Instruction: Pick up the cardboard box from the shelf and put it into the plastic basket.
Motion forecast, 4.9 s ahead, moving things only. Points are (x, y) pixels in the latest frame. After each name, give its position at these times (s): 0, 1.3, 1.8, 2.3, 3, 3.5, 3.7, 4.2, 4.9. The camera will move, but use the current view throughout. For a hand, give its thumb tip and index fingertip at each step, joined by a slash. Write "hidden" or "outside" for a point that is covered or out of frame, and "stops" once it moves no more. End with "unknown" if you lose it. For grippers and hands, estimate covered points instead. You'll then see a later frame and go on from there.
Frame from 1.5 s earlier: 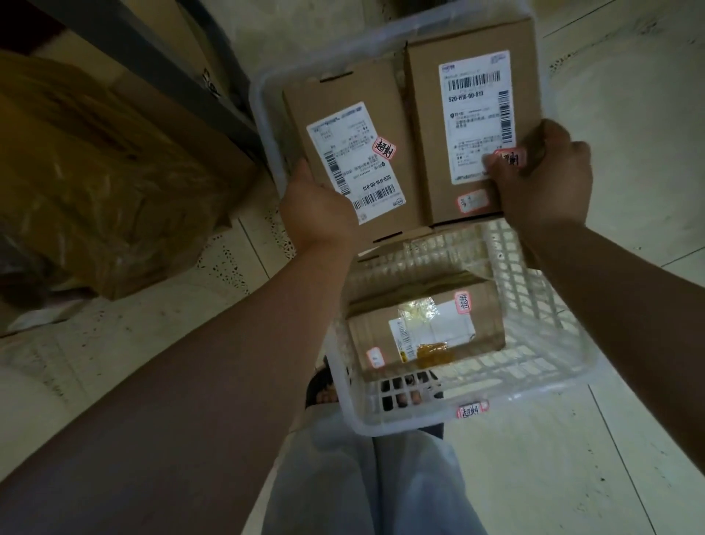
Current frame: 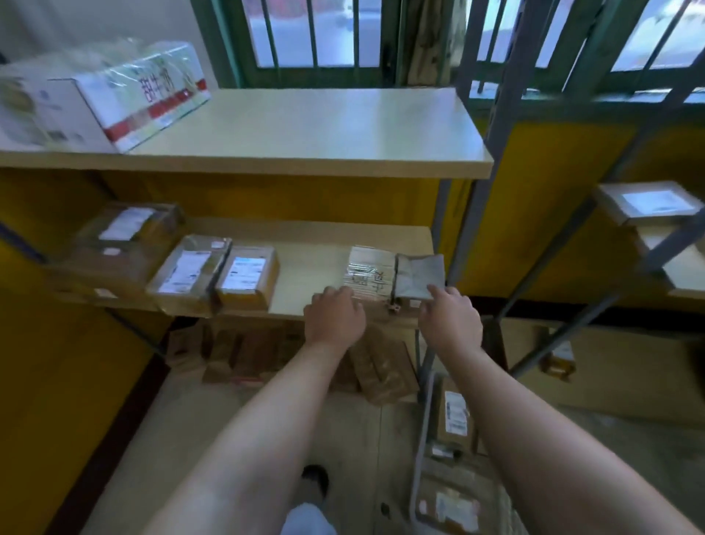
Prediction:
taped box with white label and diagonal red sticker: (369, 276) (293, 250) (275, 254) (275, 249) (303, 259) (332, 264) (327, 261) (313, 262) (296, 242)
small box with blue-striped label: (419, 279) (419, 279) (419, 279) (419, 279) (419, 279) (419, 279) (419, 279) (417, 283) (376, 271)
left hand: (357, 301)/(350, 294) (308, 265)/(294, 279) (271, 257)/(297, 270) (284, 254)/(290, 246) (301, 256)/(307, 257) (330, 267)/(329, 269) (319, 262)/(329, 273) (305, 260)/(303, 273) (368, 270)/(365, 263)
right hand: (425, 299)/(430, 284) (277, 284)/(326, 278) (312, 268)/(299, 273) (304, 262)/(316, 263) (338, 270)/(345, 274) (365, 269)/(372, 281) (381, 280)/(380, 295) (414, 293)/(446, 311) (379, 286)/(414, 285)

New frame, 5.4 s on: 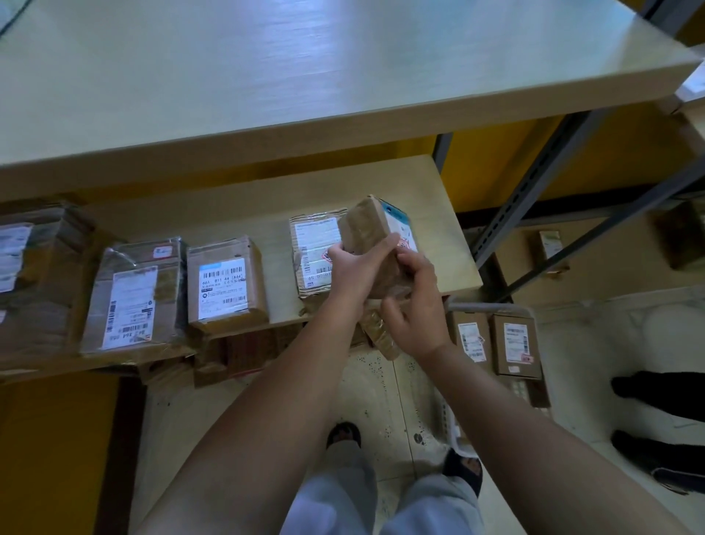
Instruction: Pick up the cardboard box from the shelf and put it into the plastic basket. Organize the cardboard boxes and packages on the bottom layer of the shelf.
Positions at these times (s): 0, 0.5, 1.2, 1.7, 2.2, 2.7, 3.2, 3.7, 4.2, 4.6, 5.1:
taped box with white label and diagonal red sticker: (316, 254) (316, 254) (327, 259) (324, 265) (364, 317) (503, 365) (504, 346) (475, 329) (479, 329) (477, 335) (477, 335)
small box with blue-striped label: (378, 240) (374, 244) (402, 255) (394, 261) (461, 288) (579, 346) (557, 348) (521, 333) (521, 333) (541, 340) hidden
left hand: (400, 233)/(359, 242) (349, 244)/(361, 237) (309, 258)/(300, 270) (310, 259)/(291, 258) (341, 305)/(326, 302) (486, 357)/(455, 350) (495, 338)/(490, 338) (470, 325)/(463, 320) (479, 324)/(469, 321) (491, 324)/(483, 318) (435, 391)/(408, 374)
right hand: (385, 290)/(399, 252) (408, 247)/(429, 234) (420, 255)/(425, 252) (406, 268)/(417, 261) (487, 295)/(489, 282) (610, 354)/(598, 346) (571, 352)/(568, 349) (530, 337)/(527, 335) (538, 334)/(548, 331) (542, 328)/(544, 315) (531, 348)/(521, 307)

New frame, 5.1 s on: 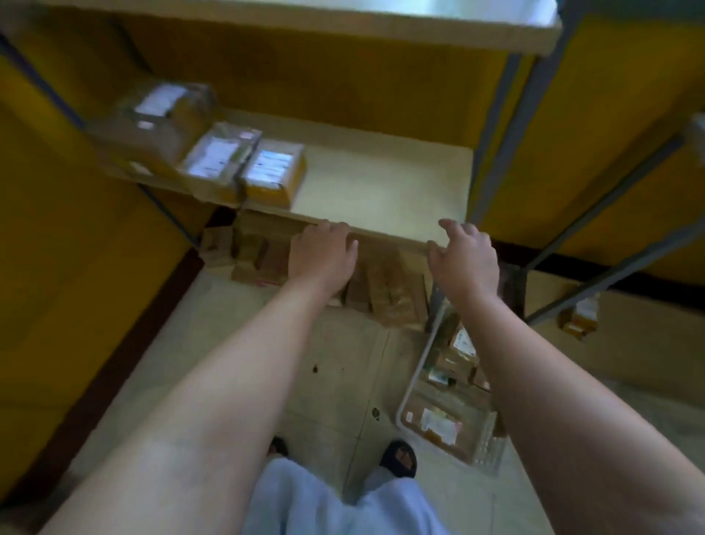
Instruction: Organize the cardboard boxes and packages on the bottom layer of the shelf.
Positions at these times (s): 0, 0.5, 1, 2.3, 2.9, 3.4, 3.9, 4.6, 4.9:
taped box with handwritten white label: (217, 246) (217, 246) (217, 246) (209, 245) (213, 232) (205, 225) (212, 229) (210, 236) (208, 238)
left hand: (354, 239)/(345, 232) (55, 249)/(62, 238) outside (191, 246)/(193, 254) (200, 227)/(209, 233) (194, 227)/(209, 226) (199, 228)/(207, 225) stops
right hand: (433, 242)/(443, 218) (182, 238)/(203, 217) (91, 244)/(109, 227) (216, 247)/(227, 248) (215, 231)/(237, 231) (224, 223)/(221, 225) (222, 229)/(219, 229) (225, 236)/(232, 230) (219, 238)/(233, 229)

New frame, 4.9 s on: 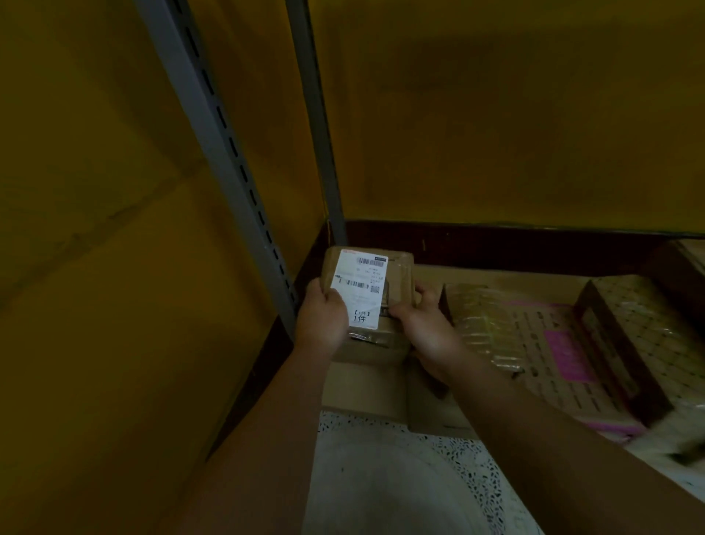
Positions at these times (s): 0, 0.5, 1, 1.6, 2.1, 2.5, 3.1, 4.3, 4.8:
taped box with handwritten white label: (368, 300) (363, 331) (374, 333) (369, 381) stops
taped box with torn label and red sticker: (481, 325) (481, 325) (481, 325) (482, 344) (461, 334) (471, 308) (479, 309) (469, 286) (376, 288)
left hand: (329, 287)/(332, 278) (342, 341)/(320, 304) (350, 303)/(345, 298) (489, 302)/(451, 293) (465, 292)/(421, 288) (450, 274)/(455, 287) (474, 260)/(474, 292) (446, 269)/(442, 262) (344, 277)/(360, 276)
right hand: (384, 303)/(408, 277) (383, 339)/(397, 308) (381, 323)/(392, 298) (517, 338)/(517, 361) (498, 320)/(491, 305) (495, 286)/(473, 293) (512, 282)/(488, 283) (493, 287)/(507, 275) (388, 301)/(401, 269)

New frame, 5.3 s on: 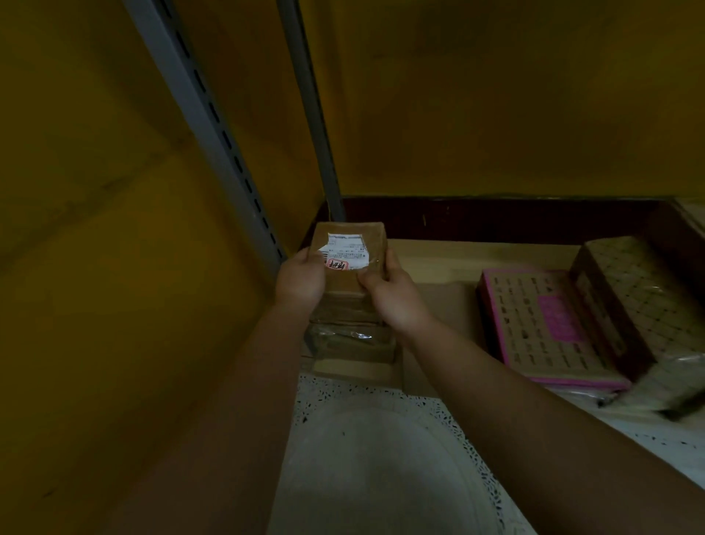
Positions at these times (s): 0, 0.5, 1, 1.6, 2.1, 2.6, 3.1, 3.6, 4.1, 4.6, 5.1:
taped box with torn label and red sticker: (347, 265) (346, 270) (346, 270) (346, 270) (346, 270) (346, 270) (346, 270) (346, 270) (346, 270) (359, 270) (354, 242)
flat cardboard box with barcode label: (446, 314) (446, 314) (478, 326) (484, 338) (488, 290) (481, 271) (466, 294) (453, 316) (444, 321) stops
left hand: (316, 249)/(328, 249) (452, 257)/(457, 258) (459, 317)/(452, 334) (448, 301)/(451, 314) (453, 279)/(472, 285) (428, 259)/(419, 261) (432, 285)/(427, 295) (443, 340)/(414, 296) (438, 354)/(415, 312) (337, 212)/(344, 226) (329, 234)/(332, 230)
right hand: (352, 264)/(367, 238) (480, 286)/(475, 289) (472, 299)/(453, 317) (476, 286)/(476, 303) (472, 286)/(464, 292) (511, 268)/(495, 282) (476, 296)/(489, 293) (445, 328)/(467, 320) (455, 345)/(476, 314) (398, 246)/(385, 263) (371, 243)/(392, 236)

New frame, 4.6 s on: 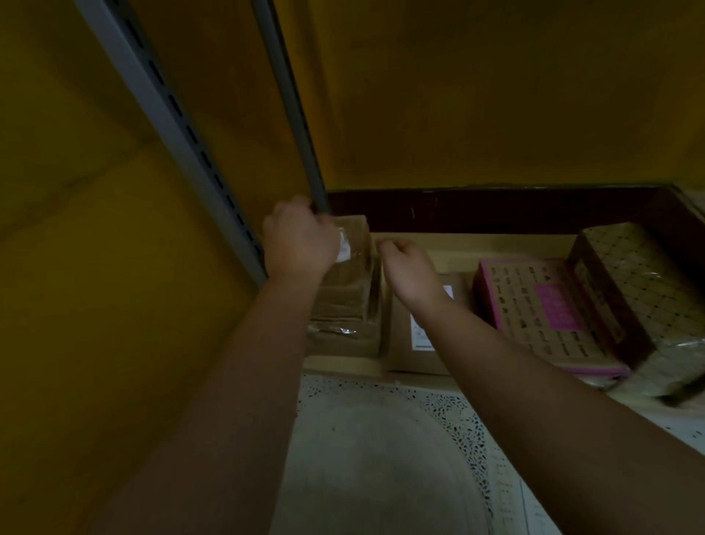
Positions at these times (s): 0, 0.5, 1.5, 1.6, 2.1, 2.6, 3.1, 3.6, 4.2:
taped box with torn label and red sticker: (342, 265) (336, 237) hidden hidden hidden hidden hidden outside outside
left hand: (315, 207)/(322, 221) (307, 229)/(312, 225) unknown
right hand: (378, 239)/(366, 257) (350, 238)/(373, 229) unknown

